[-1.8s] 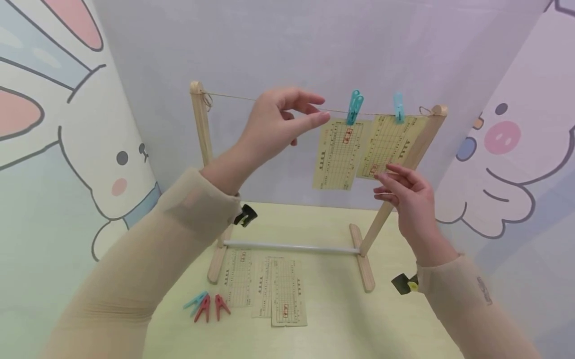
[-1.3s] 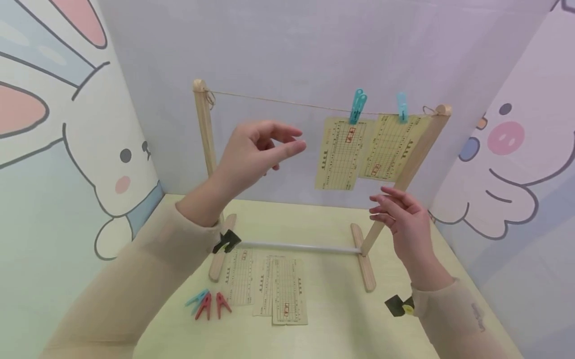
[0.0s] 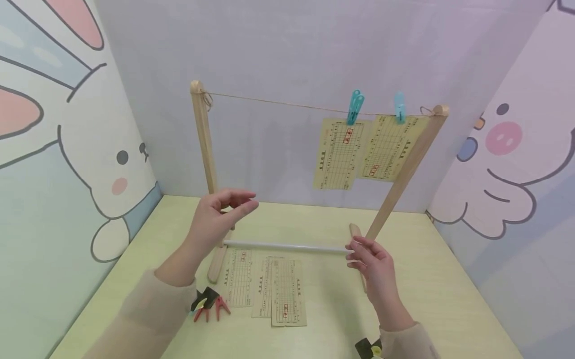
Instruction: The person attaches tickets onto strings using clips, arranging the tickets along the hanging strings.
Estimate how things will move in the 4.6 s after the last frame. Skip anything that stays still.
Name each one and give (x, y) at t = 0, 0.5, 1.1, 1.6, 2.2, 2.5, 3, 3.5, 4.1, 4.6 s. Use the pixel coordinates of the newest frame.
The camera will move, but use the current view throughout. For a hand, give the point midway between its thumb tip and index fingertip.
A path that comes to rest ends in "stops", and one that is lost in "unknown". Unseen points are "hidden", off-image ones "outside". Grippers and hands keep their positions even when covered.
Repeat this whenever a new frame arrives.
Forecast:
light blue clothespin: (197, 300) (197, 300) (197, 300) (197, 300) (197, 300) (197, 300) (199, 297) (198, 297) (200, 289) (199, 286)
left hand: (253, 204) (237, 221) (221, 242) (210, 257) (195, 279) (187, 289) (193, 301) (194, 302) (192, 294) (191, 290)
right hand: (355, 243) (343, 261) (330, 274) (323, 279) (309, 288) (305, 287) (302, 289) stops

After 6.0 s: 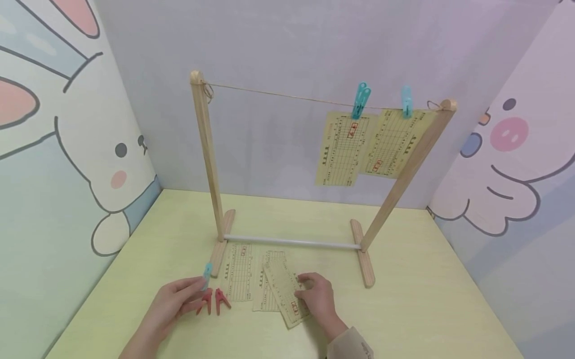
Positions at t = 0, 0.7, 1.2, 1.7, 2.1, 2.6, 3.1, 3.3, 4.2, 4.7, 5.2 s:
light blue clothespin: (207, 274) (208, 272) (210, 264) (213, 255) (212, 244) (220, 229) (230, 217) (234, 210) (263, 165) (275, 135) (286, 108)
yellow ticket with red stamp: (287, 292) (289, 295) (290, 289) (291, 291) (287, 284) (290, 257) (290, 245) (289, 238) (298, 210) (300, 192) (303, 166)
left hand: (201, 284) (203, 280) (205, 271) (207, 261) (207, 248) (209, 225) (223, 213) (227, 202) (260, 157) (271, 121) (284, 91)
right hand: (297, 291) (296, 293) (298, 290) (299, 287) (297, 286) (302, 264) (303, 251) (303, 244) (312, 217) (315, 197) (319, 173)

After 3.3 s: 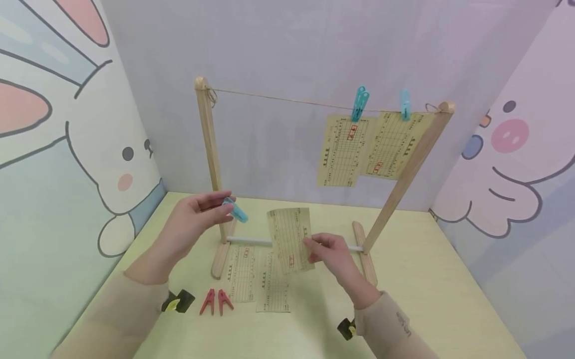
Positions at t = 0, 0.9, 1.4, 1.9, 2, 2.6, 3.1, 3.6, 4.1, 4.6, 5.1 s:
light blue clothespin: (236, 210) (265, 166) (276, 137) (287, 111) (289, 107) (298, 94) (305, 95) (309, 97) stops
yellow ticket with red stamp: (291, 238) (300, 211) (301, 193) (304, 168) (304, 164) (307, 152) (309, 149) (310, 147) (311, 147) (312, 148) (292, 142)
left hand: (230, 203) (262, 158) (272, 124) (285, 94) (287, 90) (295, 75) (304, 76) (309, 79) (313, 83) (313, 81) (308, 84)
right hand: (305, 245) (313, 217) (316, 198) (320, 174) (319, 170) (317, 159) (320, 154) (322, 152) (324, 152) (324, 154) (328, 160)

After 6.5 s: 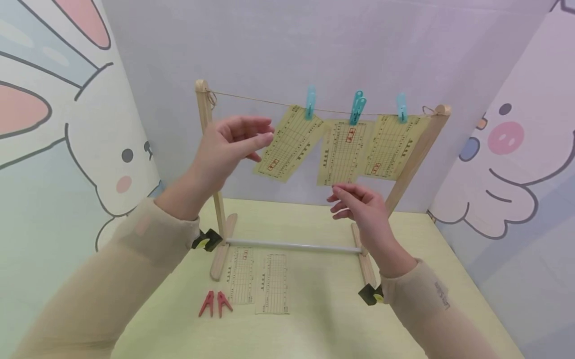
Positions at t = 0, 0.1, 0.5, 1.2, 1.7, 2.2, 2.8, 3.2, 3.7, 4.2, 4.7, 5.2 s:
left hand: (271, 131) (268, 137) (258, 158) (244, 187) (238, 200) (233, 215) (222, 236) (213, 254) (208, 266) (207, 275) (207, 287) (207, 296)
right hand: (334, 190) (331, 195) (329, 207) (325, 224) (320, 234) (313, 241) (304, 254) (299, 265) (294, 273) (287, 278) (286, 280) (285, 282)

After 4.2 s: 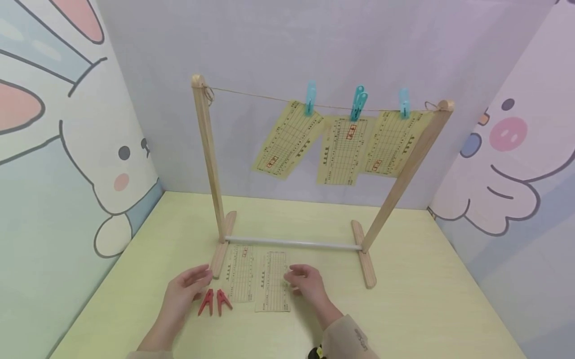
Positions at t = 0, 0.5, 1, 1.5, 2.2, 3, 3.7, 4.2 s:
red clothespin: (208, 301) (208, 301) (209, 299) (209, 299) (210, 298) (210, 285) (212, 274) (213, 268)
yellow printed ticket: (273, 281) (273, 281) (273, 281) (273, 282) (275, 282) (275, 283) (275, 275) (276, 264)
left hand: (206, 274) (206, 285) (206, 294) (210, 303) (208, 306) (206, 290) (207, 276) (208, 267)

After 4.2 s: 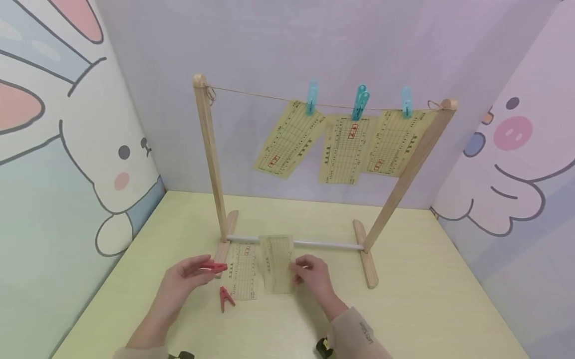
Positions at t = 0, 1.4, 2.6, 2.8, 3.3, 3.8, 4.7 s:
red clothespin: (215, 267) (223, 217) (226, 152) (225, 144) (228, 103) (244, 79) hidden
yellow printed ticket: (278, 264) (270, 223) (268, 182) (266, 174) (270, 154) (274, 143) hidden
left hand: (209, 267) (215, 215) (220, 148) (223, 139) (221, 96) (237, 70) unknown
right hand: (290, 269) (286, 230) (287, 190) (287, 182) (289, 163) (290, 151) unknown

